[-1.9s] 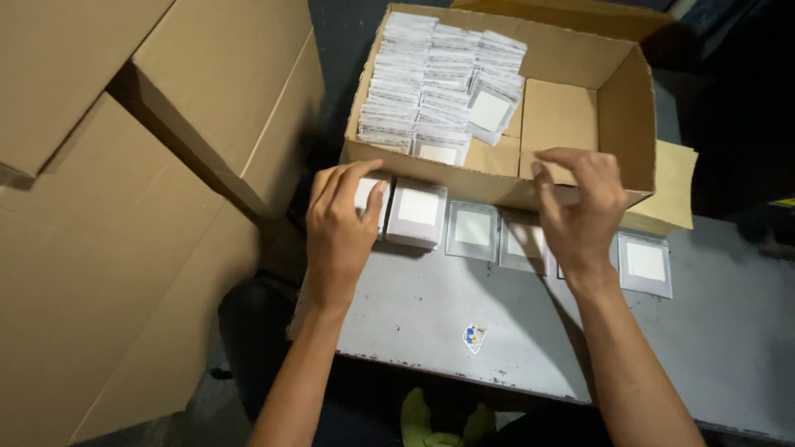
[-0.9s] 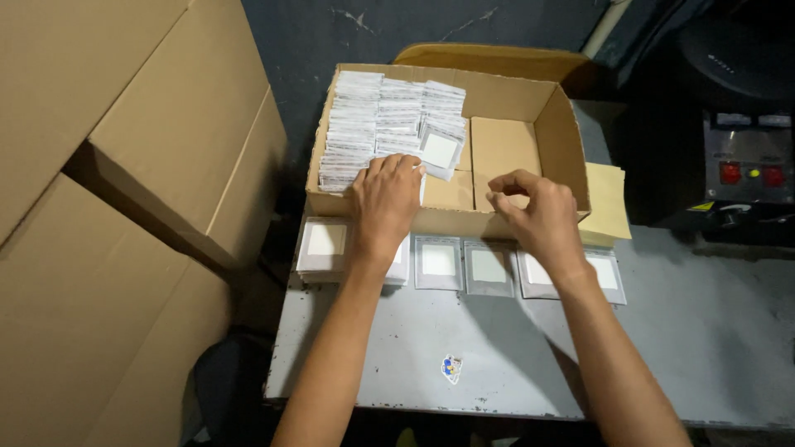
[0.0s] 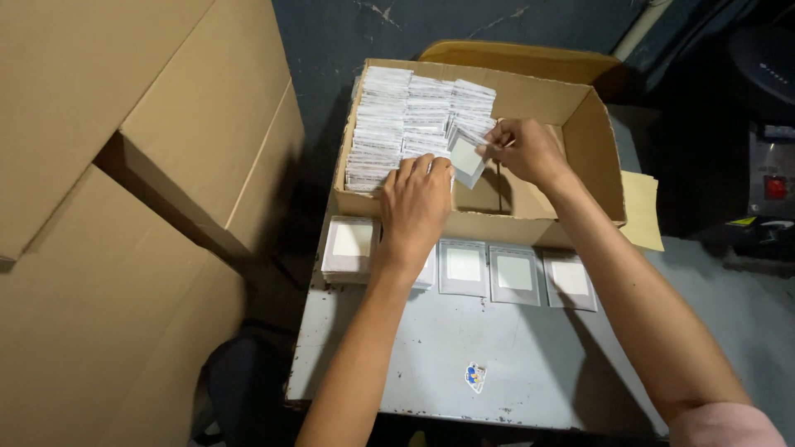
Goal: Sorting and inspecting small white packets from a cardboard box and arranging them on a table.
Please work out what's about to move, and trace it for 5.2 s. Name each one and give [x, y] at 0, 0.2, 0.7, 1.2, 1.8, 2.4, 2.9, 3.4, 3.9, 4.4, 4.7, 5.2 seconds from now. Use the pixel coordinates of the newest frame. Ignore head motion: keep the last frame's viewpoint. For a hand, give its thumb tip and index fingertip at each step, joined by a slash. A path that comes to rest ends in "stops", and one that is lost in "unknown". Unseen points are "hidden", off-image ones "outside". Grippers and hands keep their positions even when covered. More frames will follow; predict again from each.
small white square packet: [467, 156] [484, 132] [526, 216] [535, 230] [544, 229] [547, 196] [547, 199] [550, 208] [573, 226] [544, 241] stops
left hand: [451, 172]/[447, 169] [449, 173]/[447, 167] [518, 183]/[506, 170] [528, 205]/[519, 207] [535, 201]/[536, 208] [540, 221]/[520, 191] [526, 206]/[520, 216] [530, 203]/[528, 214] [532, 197]/[537, 202] [537, 220]/[529, 210] [535, 210]/[527, 224] [538, 236]/[526, 234]
right hand: [490, 149]/[486, 141] [508, 131]/[509, 121] [542, 199]/[548, 189] [547, 212]/[547, 211] [553, 207]/[549, 208] [538, 225]/[554, 193] [564, 206]/[561, 210] [561, 204]/[556, 211] [556, 231]/[573, 222] [549, 220]/[569, 179] [547, 214]/[564, 182] [556, 207]/[568, 183]

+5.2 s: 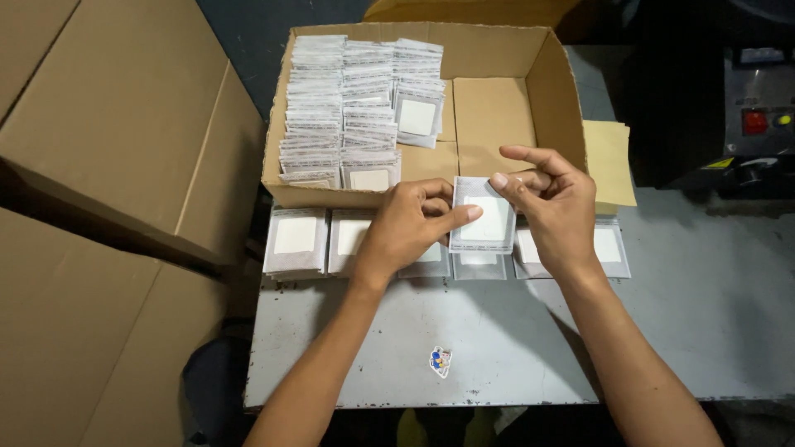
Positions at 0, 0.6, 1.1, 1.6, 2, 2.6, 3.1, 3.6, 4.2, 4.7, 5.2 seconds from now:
small white square packet: [483, 216] [478, 212] [475, 205] [476, 192] [474, 198] [472, 219] [475, 213] [497, 187] [472, 179] [457, 178] [455, 180]
left hand: [475, 214]/[465, 213] [468, 189]/[460, 192] [471, 194]/[460, 184] [469, 205]/[457, 178] [466, 205]/[456, 180] [457, 184]/[465, 197] [471, 212]/[465, 210] [445, 168]/[460, 180] [455, 184]/[428, 129] [436, 192]/[412, 129] [436, 195]/[415, 136]
right hand: [494, 179]/[506, 149] [485, 189]/[497, 151] [480, 200]/[493, 151] [492, 182]/[498, 145] [492, 182]/[501, 145] [488, 189]/[492, 158] [502, 178]/[502, 156] [501, 196]/[520, 154] [488, 194]/[493, 170] [473, 199]/[478, 177] [476, 192]/[485, 172]

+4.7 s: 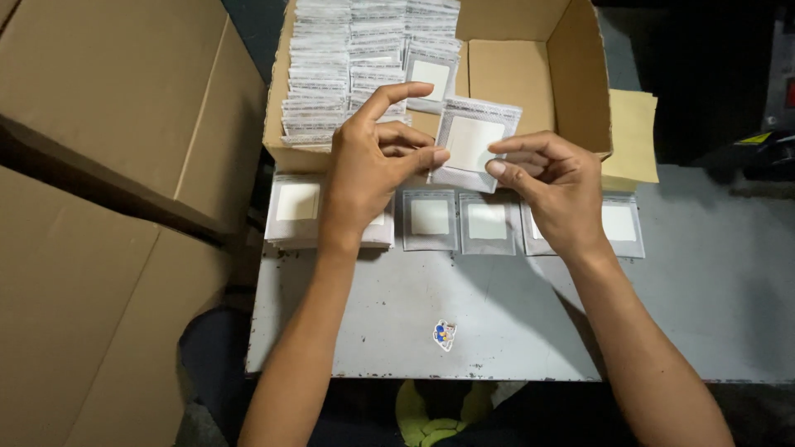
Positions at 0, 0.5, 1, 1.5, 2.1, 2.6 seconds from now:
small white square packet: [473, 144] [471, 146] [475, 140] [412, 203] [347, 218] [340, 221]
left hand: [450, 158]/[427, 86] [449, 161]/[429, 95] [380, 132]/[366, 103] [271, 212]/[263, 193] [296, 235]/[288, 222] [294, 228]/[287, 218]
right hand: [489, 168]/[495, 143] [492, 160]/[502, 139] [487, 170]/[502, 147] [438, 218]/[435, 192] [377, 231]/[368, 208] [363, 240]/[365, 215]

